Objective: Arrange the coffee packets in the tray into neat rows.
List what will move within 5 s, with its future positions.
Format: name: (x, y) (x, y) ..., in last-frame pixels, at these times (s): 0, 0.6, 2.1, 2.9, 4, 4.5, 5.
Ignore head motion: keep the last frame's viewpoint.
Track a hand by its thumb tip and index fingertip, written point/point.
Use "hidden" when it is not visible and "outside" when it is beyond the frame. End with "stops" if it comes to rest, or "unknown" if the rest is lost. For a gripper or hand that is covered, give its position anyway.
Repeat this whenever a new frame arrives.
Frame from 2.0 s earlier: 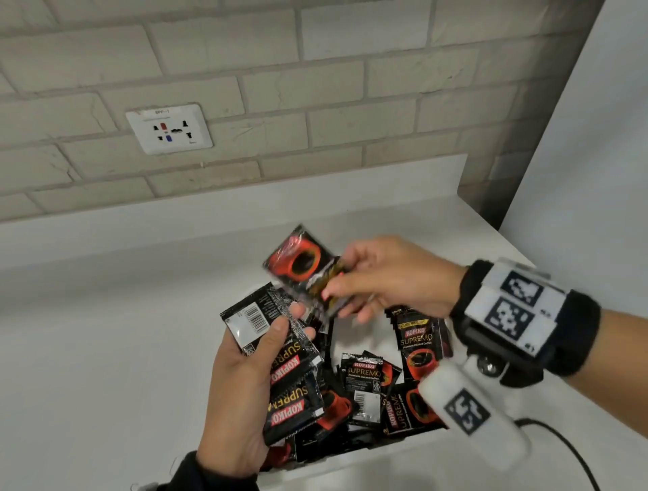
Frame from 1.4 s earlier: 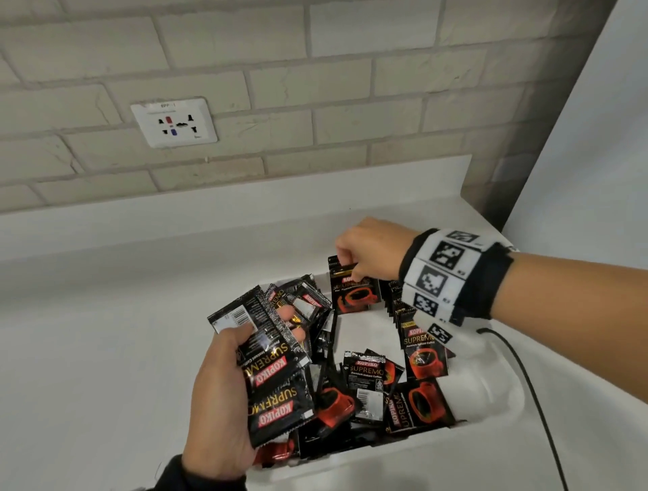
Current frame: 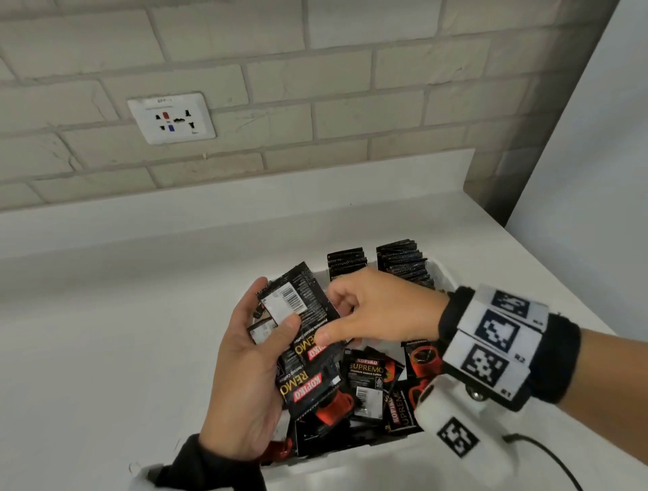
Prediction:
small handful of black coffee packets: (302, 370) (317, 375) hidden hidden hidden hidden hidden
black coffee packet with red cup: (301, 312) (365, 331) (394, 358) (372, 351) (347, 315) (361, 293) (351, 298)
left hand: (298, 319)/(275, 270) (311, 344)/(308, 276) (344, 418)/(352, 401) (342, 346)/(335, 315) (320, 338)/(320, 299) (284, 333)/(282, 302) (276, 333)/(278, 305)
right hand: (308, 339)/(316, 321) (385, 295)/(374, 298) (426, 352)/(439, 351) (413, 345)/(409, 351) (339, 295)/(307, 284) (351, 272)/(332, 263) (340, 280)/(336, 282)

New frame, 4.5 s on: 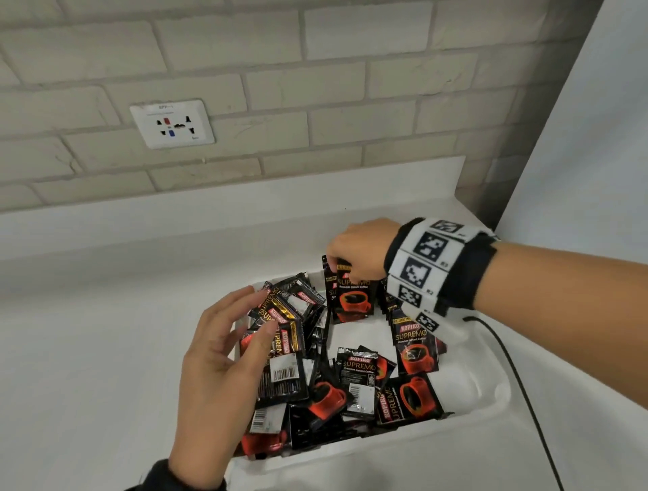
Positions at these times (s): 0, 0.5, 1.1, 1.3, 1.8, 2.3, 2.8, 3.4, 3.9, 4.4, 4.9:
left hand: (279, 327)/(278, 296) (272, 329)/(274, 300) (273, 333)/(272, 304) (269, 333)/(267, 304) (262, 333)/(265, 307) (294, 332)/(305, 307) (278, 322)/(293, 294) (272, 325)/(298, 269) (270, 345)/(291, 280) (270, 341)/(287, 282) (273, 338)/(276, 273)
right hand: (345, 272)/(327, 263) (335, 281)/(331, 283) (340, 277)/(323, 262) (342, 270)/(325, 254) (341, 267)/(330, 242) (349, 264)/(343, 259) (339, 268)/(340, 246) (337, 406)/(316, 365) (283, 317)/(289, 317) (293, 318)/(315, 285) (285, 331)/(283, 296)

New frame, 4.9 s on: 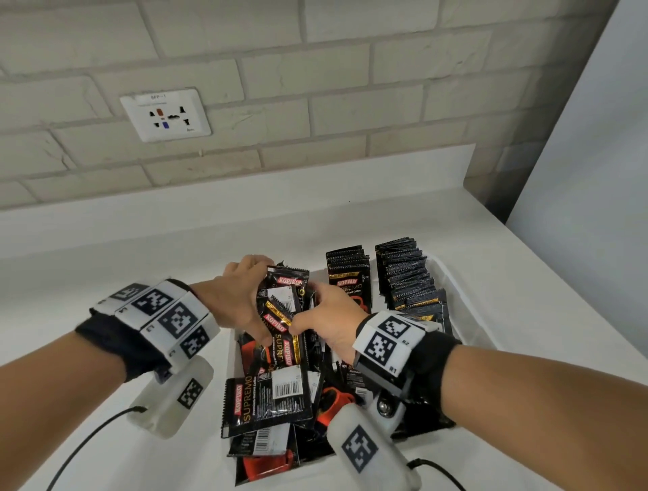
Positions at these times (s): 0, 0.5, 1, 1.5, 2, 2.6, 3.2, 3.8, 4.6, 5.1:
large bunch of black coffee packets: (285, 307) (282, 302) (287, 252) (407, 381) outside outside (446, 455) (388, 379) (338, 398) (263, 393)
black coffee packet with red cup: hidden hidden hidden hidden hidden hidden (439, 481) (401, 405) (380, 420) (409, 322)
left hand: (275, 341)/(278, 271) (271, 332)/(282, 260) (296, 264)/(267, 166) (384, 462)/(339, 291) outside/(429, 431) outside/(461, 463) outside/(408, 387) (393, 404)/(364, 336) (346, 382)/(379, 365) (282, 379)/(296, 347)
right hand: (288, 334)/(285, 296) (269, 330)/(282, 294) (284, 273)/(289, 242) (388, 392)/(374, 323) outside/(432, 480) outside/(422, 467) (437, 445)/(401, 355) (374, 386)/(382, 316) (350, 385)/(361, 309) (399, 296)/(407, 284)

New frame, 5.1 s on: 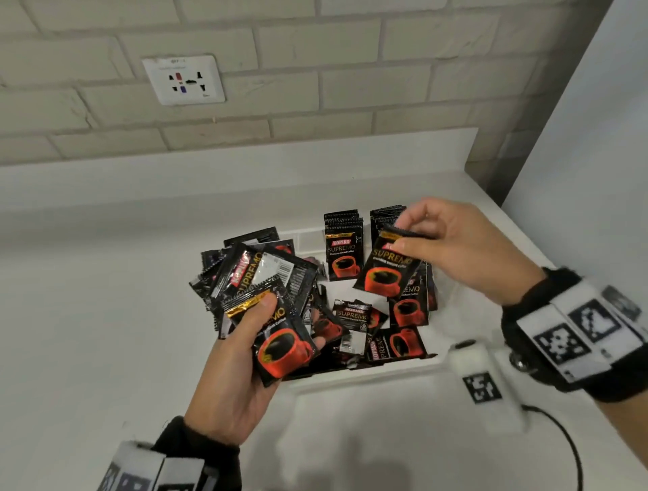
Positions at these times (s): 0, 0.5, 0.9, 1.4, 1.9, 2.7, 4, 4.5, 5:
large bunch of black coffee packets: (261, 296) (238, 274) (258, 275) (267, 271) (273, 274) (293, 275) (259, 253) (168, 238) (177, 249)
black coffee packet with red cup: (391, 263) (298, 325) (316, 347) (316, 338) (327, 346) (369, 308) (345, 288) (352, 237) (346, 261)
left hand: (278, 300)/(292, 280) (289, 301)/(293, 270) (274, 277)/(303, 261) (285, 270)/(313, 267) (284, 268)/(304, 260) (299, 280)/(323, 258) (267, 253)/(260, 240) (175, 241)/(168, 215) (182, 246)/(181, 225)
right hand: (385, 242)/(391, 229) (284, 306)/(283, 299) (295, 314)/(293, 302) (299, 311)/(287, 273) (321, 313)/(317, 303) (356, 310)/(360, 264) (332, 287)/(323, 271) (355, 228)/(353, 224) (349, 242)/(344, 242)

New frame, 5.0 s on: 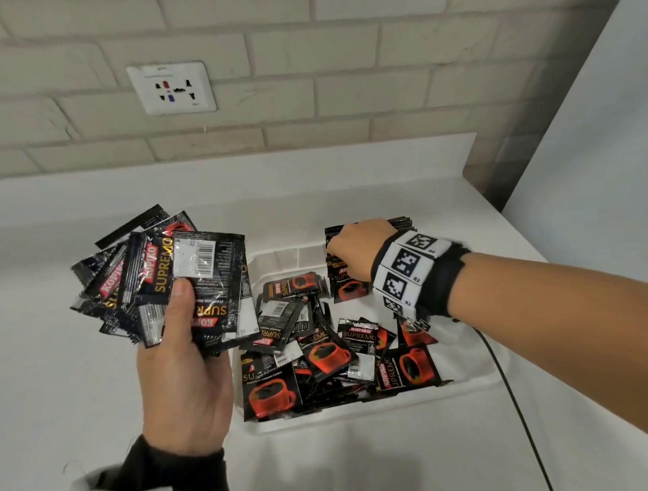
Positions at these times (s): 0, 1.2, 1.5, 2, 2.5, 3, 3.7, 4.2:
large bunch of black coffee packets: (170, 281) (291, 296) (305, 308) (311, 319) (313, 332) (301, 318) (235, 311) (244, 316)
black coffee packet with red cup: hidden (334, 321) (356, 320) (357, 352) (371, 315) (358, 349) (360, 268) (351, 280)
black coffee packet with red cup: hidden hidden hidden hidden (350, 340) (318, 333) (274, 323) (283, 325)
left hand: (176, 280)/(174, 252) (317, 307)/(312, 270) (333, 322)/(336, 289) (337, 327)/(347, 304) (327, 328)/(337, 312) (333, 336)/(325, 302) (255, 319)/(252, 290) (261, 317)/(260, 295)
right hand: (353, 258)/(347, 258) (329, 305)/(335, 281) (361, 303)/(369, 296) (364, 330)/(373, 337) (401, 313)/(371, 311) (409, 368)/(357, 344) (359, 247)/(354, 237) (360, 252)/(354, 254)

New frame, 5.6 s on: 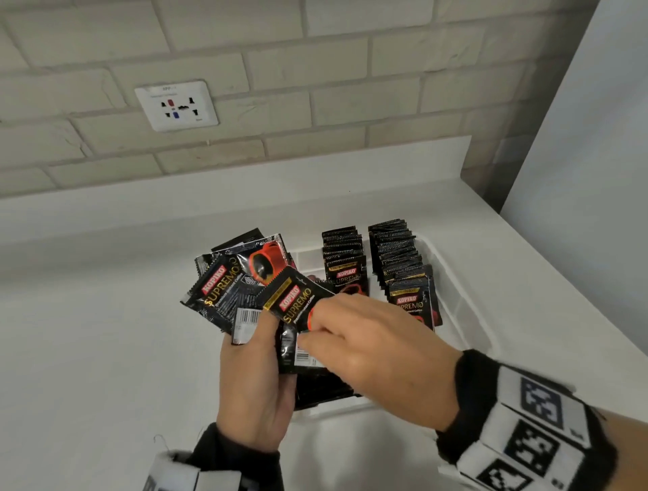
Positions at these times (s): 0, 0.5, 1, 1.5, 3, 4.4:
large bunch of black coffee packets: (248, 294) (255, 294) (232, 294) (221, 295) (200, 285) (204, 288)
black coffee packet with red cup: (302, 304) (314, 315) (344, 276) (351, 286) (349, 292) hidden
black coffee packet with red cup: (302, 349) (311, 361) (281, 330) (271, 330) (356, 216) (349, 289)
left hand: (286, 300)/(283, 286) (303, 314)/(294, 280) (268, 313)/(256, 280) (256, 310)/(245, 277) (234, 294)/(224, 267) (235, 299)/(222, 268)
right hand: (336, 347)/(325, 351) (309, 288)/(296, 274) (348, 257)/(337, 249) (361, 254)/(360, 261) (373, 203)/(361, 206) (340, 262)/(339, 261)

